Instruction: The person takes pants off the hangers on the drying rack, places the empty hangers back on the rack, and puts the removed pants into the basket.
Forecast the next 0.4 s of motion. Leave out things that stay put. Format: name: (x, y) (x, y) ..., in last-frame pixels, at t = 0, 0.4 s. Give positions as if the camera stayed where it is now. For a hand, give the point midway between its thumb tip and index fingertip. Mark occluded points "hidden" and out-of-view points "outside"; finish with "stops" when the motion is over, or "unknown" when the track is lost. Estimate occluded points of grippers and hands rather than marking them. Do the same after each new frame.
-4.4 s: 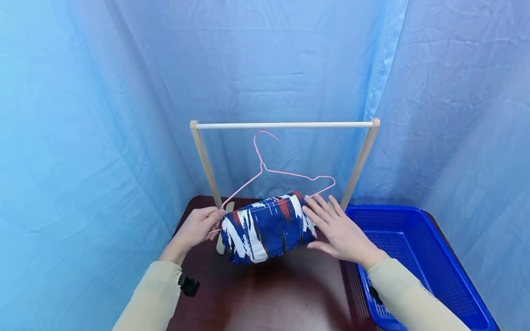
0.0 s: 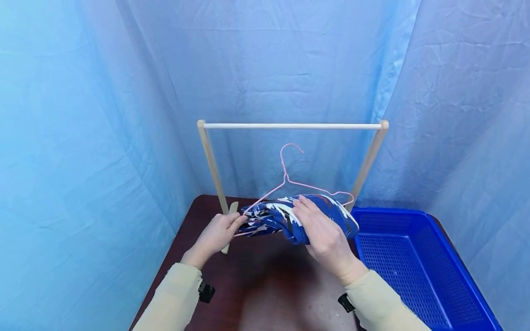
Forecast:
right hand: (295, 218) (309, 214)

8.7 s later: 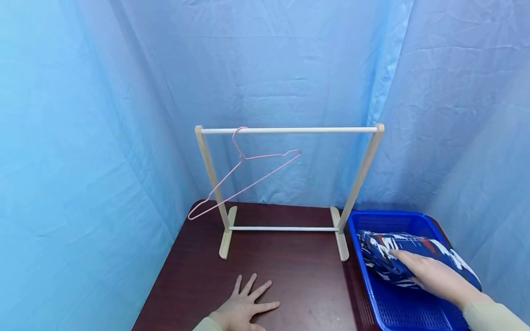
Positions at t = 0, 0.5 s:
right hand: (399, 262) (392, 283)

